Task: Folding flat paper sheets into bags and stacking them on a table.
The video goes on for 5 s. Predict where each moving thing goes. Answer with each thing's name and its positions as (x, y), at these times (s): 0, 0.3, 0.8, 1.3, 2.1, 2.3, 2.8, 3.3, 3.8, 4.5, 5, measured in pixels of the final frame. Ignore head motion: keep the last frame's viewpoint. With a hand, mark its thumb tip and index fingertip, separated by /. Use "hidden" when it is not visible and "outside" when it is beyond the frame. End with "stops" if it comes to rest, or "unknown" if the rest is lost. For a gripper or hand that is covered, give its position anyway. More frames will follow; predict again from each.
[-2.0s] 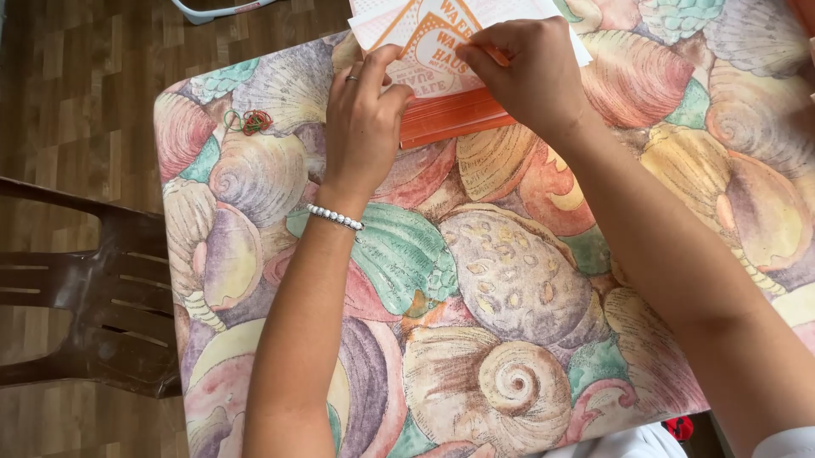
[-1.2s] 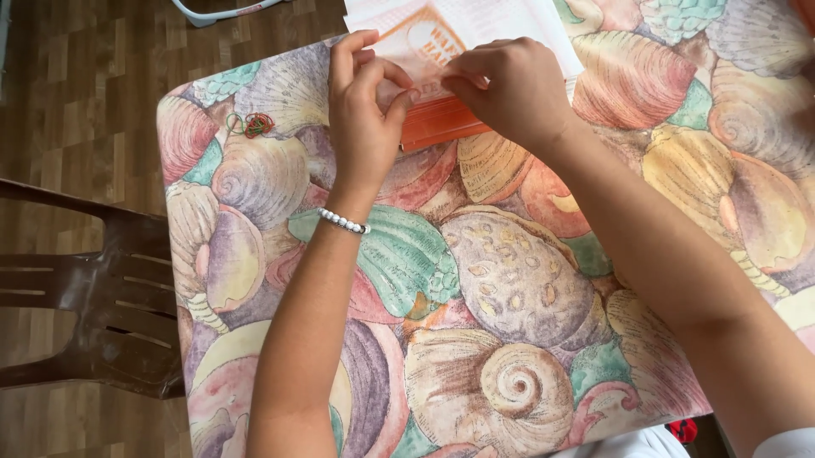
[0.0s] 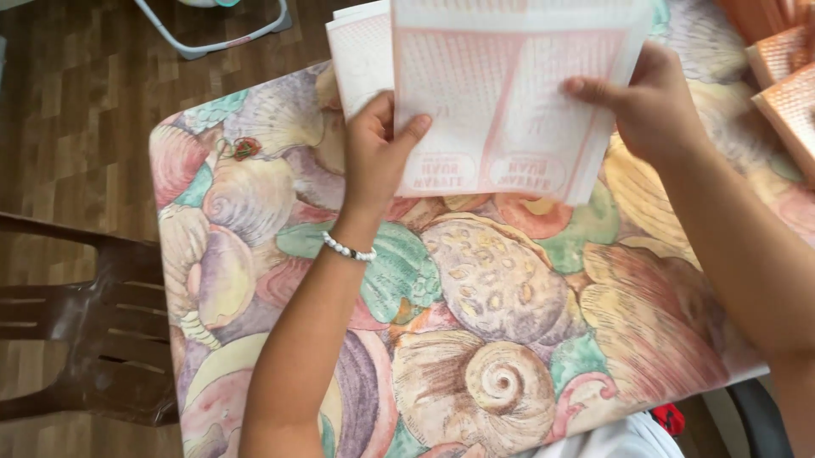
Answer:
bunch of white and orange printed waffle wrapper sheets: (507, 99) (541, 122) (536, 127) (538, 127) (542, 125) (532, 136) (556, 244) (558, 271) stops
left hand: (429, 118)/(419, 113) (464, 137)/(456, 131) (452, 143)/(451, 118) (450, 148)/(453, 127) (446, 152)/(455, 134) (447, 152)/(459, 149) (482, 249)/(498, 231) (480, 200)/(486, 186) (477, 204)/(481, 203) (475, 200)/(492, 197) (501, 208)/(475, 215)
right hand: (573, 82)/(578, 60) (618, 134)/(630, 86) (597, 135)/(618, 104) (597, 138)/(614, 106) (603, 135)/(685, 38) (585, 123)/(659, 23) (580, 163)/(577, 172) (539, 205)/(540, 205) (537, 201)/(536, 199) (564, 224)/(533, 203) (547, 231)/(529, 212)

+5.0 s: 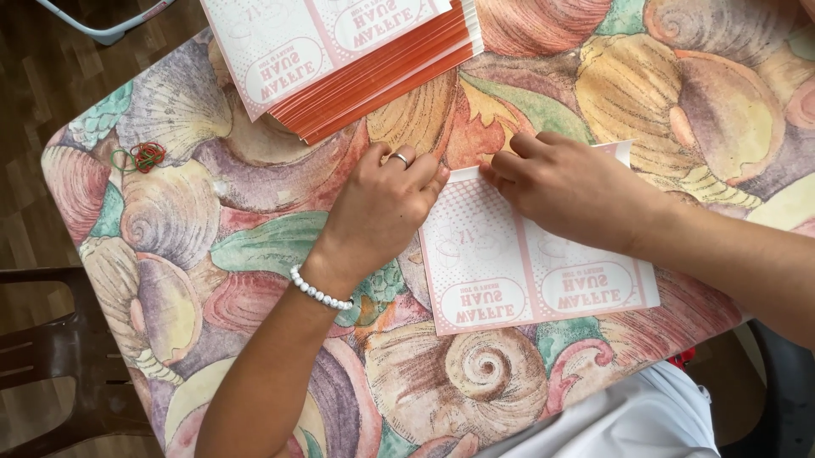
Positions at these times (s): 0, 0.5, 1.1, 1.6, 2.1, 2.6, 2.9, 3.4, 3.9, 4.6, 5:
left hand: (449, 177)/(423, 189) (447, 179)/(431, 184) (457, 213)/(473, 174) (453, 224)/(476, 176) (447, 221)/(481, 172) (456, 216)/(500, 168) (454, 206)/(506, 171) (459, 202)/(503, 171) (448, 201)/(470, 189) (537, 192)/(515, 160) (561, 209)/(541, 185)
right hand: (515, 188)/(491, 169) (513, 182)/(476, 168) (521, 190)/(498, 177) (553, 175)/(546, 176) (607, 176)/(588, 162) (617, 164)/(621, 165) (628, 169)/(587, 157) (555, 182)/(543, 186) (620, 174)/(622, 171) (618, 165)/(610, 175) (670, 132)/(670, 97)

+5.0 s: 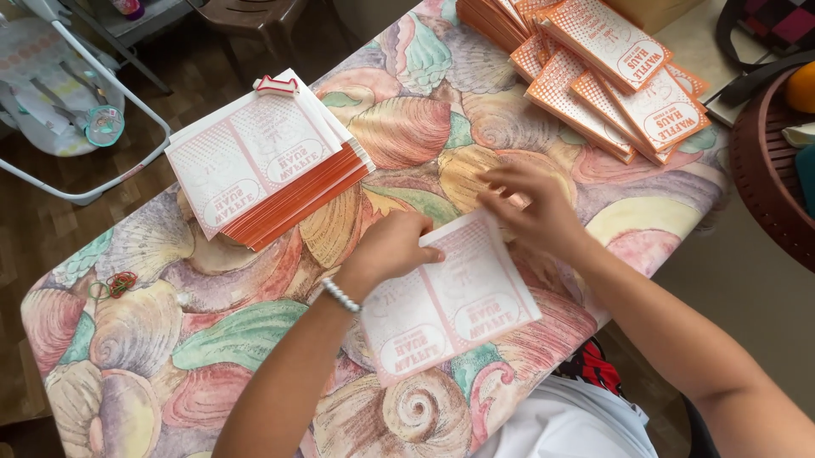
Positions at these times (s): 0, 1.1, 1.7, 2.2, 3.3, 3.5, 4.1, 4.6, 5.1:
bunch of white and orange printed waffle wrapper sheets: (441, 293) (409, 218) (438, 301) (438, 295) (446, 303) stops
left hand: (442, 262)/(428, 248) (394, 257)/(400, 259) (374, 301)/(362, 268) (376, 301)/(355, 261) stops
right hand: (483, 200)/(478, 180) (316, 188)/(323, 194) (362, 249)/(357, 245) (367, 249)/(362, 247) (386, 253)/(392, 256) (391, 253)/(396, 259) (388, 254)/(391, 258) (386, 257)/(388, 260) (385, 257)/(385, 259)

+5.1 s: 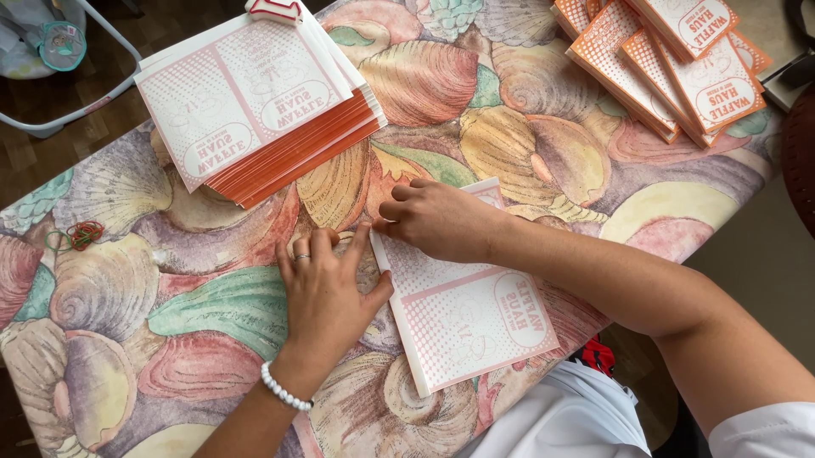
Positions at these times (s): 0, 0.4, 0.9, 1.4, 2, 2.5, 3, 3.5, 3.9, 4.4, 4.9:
left hand: (385, 277)/(362, 229) (383, 275)/(360, 233) (390, 274)/(361, 241) (382, 276)/(363, 233) (383, 279)/(365, 235) (382, 276)/(362, 230) (382, 275)/(359, 224) (383, 276)/(362, 229) (384, 274)/(363, 223) (394, 275)/(365, 223) (391, 276)/(386, 217)
right hand: (395, 226)/(394, 229) (399, 227)/(394, 230) (391, 229)/(391, 231) (389, 235)/(398, 233) (393, 218)/(377, 215) (384, 217)/(377, 214) (381, 230)/(380, 231) (389, 236)/(394, 227) (388, 235)/(399, 230) (397, 236)/(403, 234) (451, 203)/(411, 212)

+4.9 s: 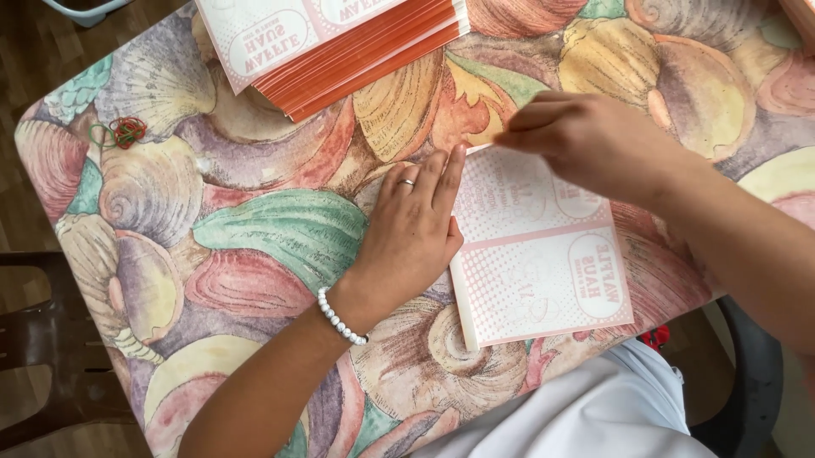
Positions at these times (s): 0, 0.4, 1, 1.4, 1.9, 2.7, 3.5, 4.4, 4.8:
bunch of white and orange printed waffle wrapper sheets: (532, 234) (538, 233) (538, 230) (539, 233) (542, 235) (540, 234) (539, 233) (521, 144) (541, 118)
left hand: (454, 217)/(461, 146) (454, 214)/(467, 147) (458, 208)/(476, 148) (459, 201)/(486, 149) (458, 188)/(492, 146) (475, 190)/(496, 145) (462, 196)/(474, 162) (439, 115)/(407, 79) (442, 144)/(451, 121)
right hand: (542, 139)/(491, 144) (595, 132)/(569, 137) (589, 155)/(544, 140) (590, 153)/(528, 142) (576, 156)/(541, 138) (580, 136)/(556, 133) (525, 160)/(518, 163) (552, 115)/(555, 95) (572, 98)/(576, 67)

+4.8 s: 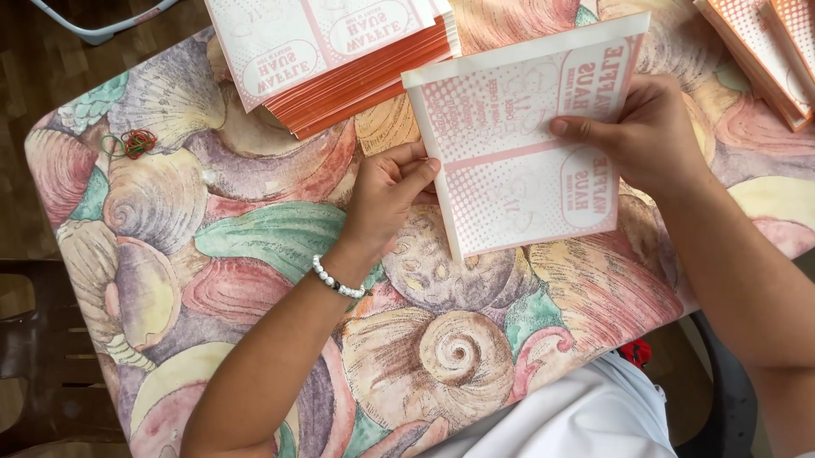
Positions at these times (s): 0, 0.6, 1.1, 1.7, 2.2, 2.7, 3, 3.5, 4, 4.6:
bunch of white and orange printed waffle wrapper sheets: (528, 146) (523, 186) (506, 188) (519, 150) (519, 158) (509, 207) (495, 217) (487, 239) (514, 227) (503, 229)
left hand: (440, 166)/(448, 146) (420, 161)/(435, 151) (422, 140)/(419, 112) (462, 176)/(449, 129) (448, 173)/(442, 144) (448, 185)/(445, 160) (449, 191)/(447, 175) (436, 206)/(435, 193) (444, 207)/(441, 186) (441, 209)/(435, 200)
right hand: (555, 129)/(558, 103) (572, 141)/(560, 141) (644, 217)/(624, 28) (519, 178)/(525, 125) (518, 182)/(528, 151) (558, 223)/(581, 68) (540, 283)/(527, 212) (576, 267)/(577, 149) (570, 198)/(582, 150) (578, 218)/(591, 173)

